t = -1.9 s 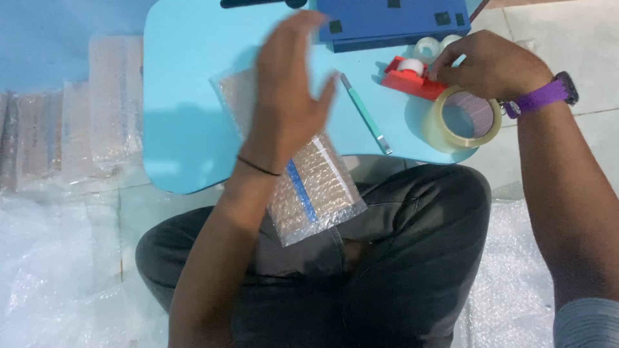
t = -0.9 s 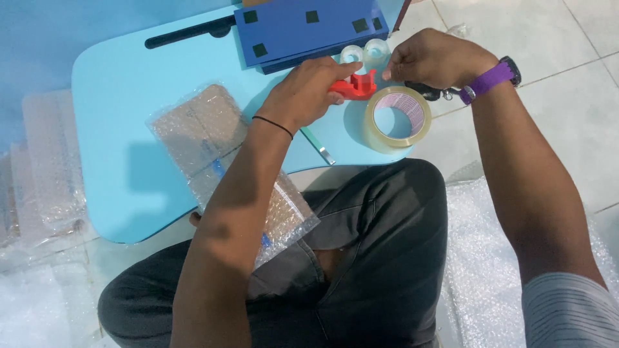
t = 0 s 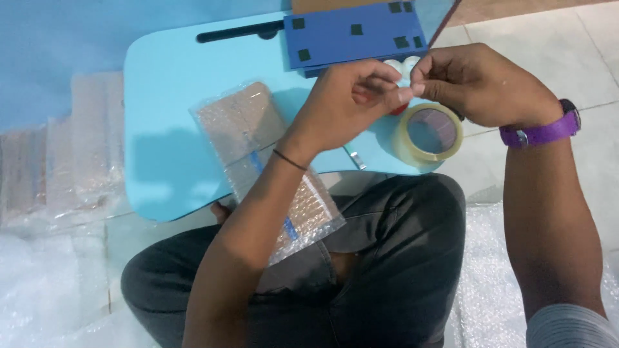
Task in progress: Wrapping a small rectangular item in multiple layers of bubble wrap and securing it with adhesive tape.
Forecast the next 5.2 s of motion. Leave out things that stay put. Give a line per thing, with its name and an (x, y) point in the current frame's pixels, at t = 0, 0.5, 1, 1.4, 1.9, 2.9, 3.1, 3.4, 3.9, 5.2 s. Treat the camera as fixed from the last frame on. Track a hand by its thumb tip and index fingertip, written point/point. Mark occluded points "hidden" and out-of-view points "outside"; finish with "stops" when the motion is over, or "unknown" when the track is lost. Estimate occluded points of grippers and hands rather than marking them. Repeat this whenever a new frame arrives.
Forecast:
bubble-wrapped brown and blue package: (263, 172) (263, 172) (263, 172) (269, 168) (279, 201) (305, 233) (300, 234) (294, 236) (284, 242) (292, 234)
small strip of clear tape: (411, 89) (325, 104) (300, 62) (288, 74) (350, 120) (357, 170) (351, 170) hidden hidden hidden
left hand: (408, 101)/(401, 83) (316, 115)/(318, 101) (222, 90)/(172, 60) (232, 111)/(204, 95) (272, 224)/(249, 169) (292, 232)/(288, 228) (281, 227)/(280, 222) (280, 224)/(272, 211) (282, 220)/(269, 204) (279, 228)/(255, 201)
right hand: (419, 92)/(413, 92) (338, 108)/(336, 99) (304, 63)/(308, 61) (269, 140)/(293, 74) (314, 199)/(359, 125) (327, 211)/(361, 169) (326, 212)/(359, 170) (332, 206)/(344, 176) (317, 235)/(314, 218) (307, 213)/(333, 218)

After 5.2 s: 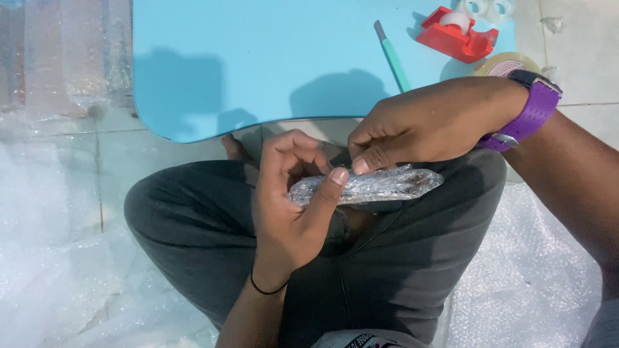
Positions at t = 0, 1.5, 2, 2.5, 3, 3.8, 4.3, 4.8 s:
bubble-wrapped brown and blue package: (363, 188) (340, 165) (328, 186) (302, 109) (283, 88) (258, 82) stops
large roll of clear packing tape: (506, 68) (506, 68) (506, 68) (506, 68) (506, 68) (488, 151) (503, 106) (497, 105)
left hand: (340, 179)/(317, 142) (334, 203)/(324, 179) (340, 239)/(370, 211) (366, 158)/(383, 161) (360, 141)/(360, 93) (505, 191)/(505, 122) (467, 97)/(495, 37) (457, 45)/(497, 6)
right hand: (360, 166)/(386, 175) (466, 175)/(490, 103) (470, 219)/(464, 180) (432, 133)/(400, 94) (535, 137)/(565, 107) (477, 201)/(500, 179) (502, 152)/(503, 121) (493, 33)/(495, 30)

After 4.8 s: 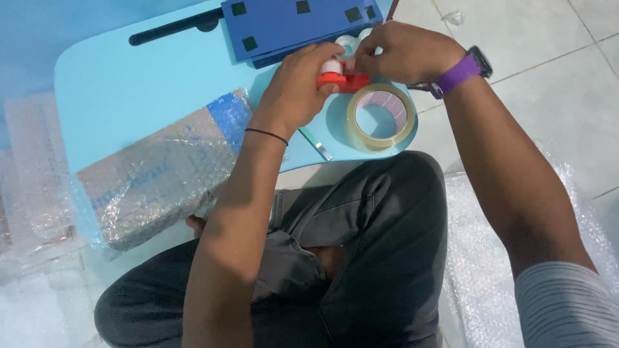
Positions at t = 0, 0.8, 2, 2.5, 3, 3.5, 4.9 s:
bubble-wrapped brown and blue package: (166, 172) (166, 172) (166, 172) (166, 172) (166, 172) (166, 172) (245, 265)
small strip of clear tape: hidden (367, 67) (334, 165) (275, 218) (185, 276) (243, 197) (246, 144)
left hand: (327, 87)/(339, 50) (332, 83)/(336, 62) (322, 205)/(324, 166) (242, 250)/(247, 249) (164, 320)/(149, 311) (130, 282)/(81, 296) (200, 326)/(169, 279)
right hand: (357, 64)/(363, 58) (376, 67)/(384, 71) (355, 166)/(353, 172) (306, 188)/(305, 183) (245, 325)/(228, 212) (261, 189)/(262, 188) (249, 287)/(276, 154)

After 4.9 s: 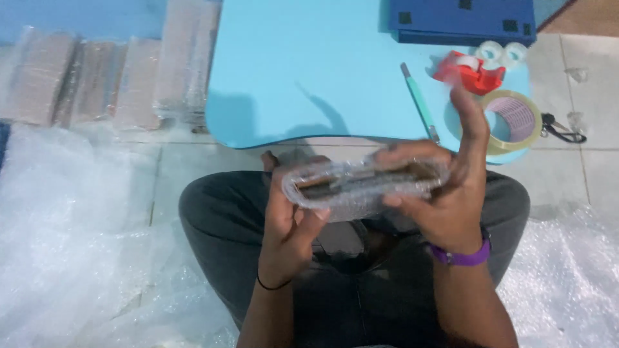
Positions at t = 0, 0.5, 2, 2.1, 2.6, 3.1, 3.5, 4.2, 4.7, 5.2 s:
bubble-wrapped brown and blue package: (363, 187) (394, 205) (393, 209) (392, 210) (394, 209) (394, 214) (395, 226) (388, 217) (384, 207) (362, 152)
small strip of clear tape: (452, 70) (474, 147) hidden hidden hidden hidden hidden hidden hidden hidden
left hand: (326, 212)/(317, 165) (363, 203)/(357, 195) (380, 199)/(383, 175) (379, 199)/(381, 176) (382, 196)/(385, 181) (382, 196)/(377, 182) (377, 205)/(371, 184) (394, 257)/(366, 164) (348, 184)/(357, 183) (248, 137)/(286, 130)
right hand: (378, 198)/(464, 90) (423, 209)/(480, 147) (432, 194)/(476, 155) (431, 197)/(475, 158) (413, 224)/(427, 216) (398, 201)/(402, 196) (392, 210)/(386, 176) (404, 245)/(398, 199) (428, 189)/(401, 185) (433, 186)/(434, 154)

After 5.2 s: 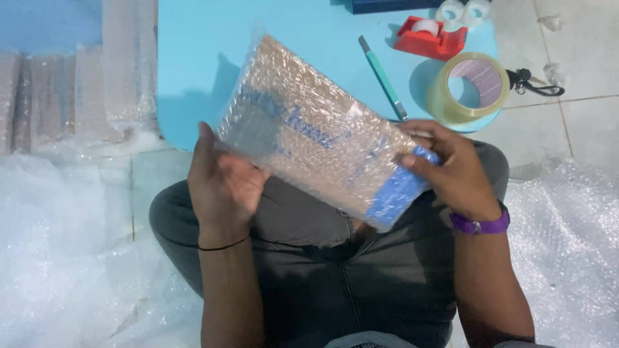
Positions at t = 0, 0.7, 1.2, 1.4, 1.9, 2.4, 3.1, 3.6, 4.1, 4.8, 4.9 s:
bubble-wrapped brown and blue package: (324, 133) (306, 76) (285, 95) (284, 101) (301, 106) (296, 99) (276, 33) (289, 84) (315, 78) (300, 105) (294, 93)
left hand: (196, 130)/(239, 118) (201, 123)/(181, 94) (175, 110)/(191, 87) (182, 130)/(181, 100) (286, 136)/(277, 102) (202, 127)/(206, 129) (192, 97)/(173, 84) (177, 98)/(153, 70) (216, 116)/(193, 79) (219, 117)/(186, 94) (207, 112)/(166, 81)
right hand: (402, 161)/(402, 126) (419, 67)/(425, 14) (395, 108)/(364, 76) (421, 116)/(393, 70) (338, 128)/(340, 99) (381, 115)/(385, 111) (376, 56)/(397, 45) (361, 68)/(387, 15) (467, 74)/(425, 30) (383, 81)/(393, 58) (386, 80)/(391, 52)

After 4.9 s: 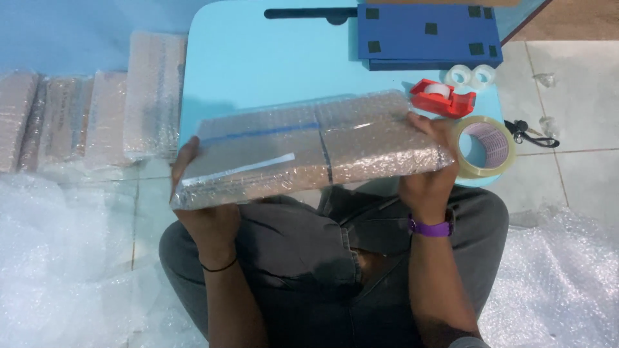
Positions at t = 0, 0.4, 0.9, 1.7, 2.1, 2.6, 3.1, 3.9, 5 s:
bubble-wrapped brown and blue package: (314, 150) (299, 128) (313, 129) (293, 124) (288, 125) (282, 127) (280, 125) (277, 108) (284, 96)
left hand: (228, 166)/(194, 139) (172, 170)/(179, 136) (220, 172)/(194, 136) (225, 154)/(227, 133) (303, 140)/(296, 110) (235, 132)/(198, 110) (221, 164)/(205, 128) (281, 197)/(269, 162) (285, 175)/(266, 157)
right hand: (403, 142)/(408, 117) (433, 142)/(403, 131) (411, 138)/(424, 103) (372, 137)/(373, 118) (309, 146)/(309, 124) (319, 140)/(327, 107) (310, 190)/(307, 151) (334, 187)/(329, 153) (348, 150)/(353, 148)

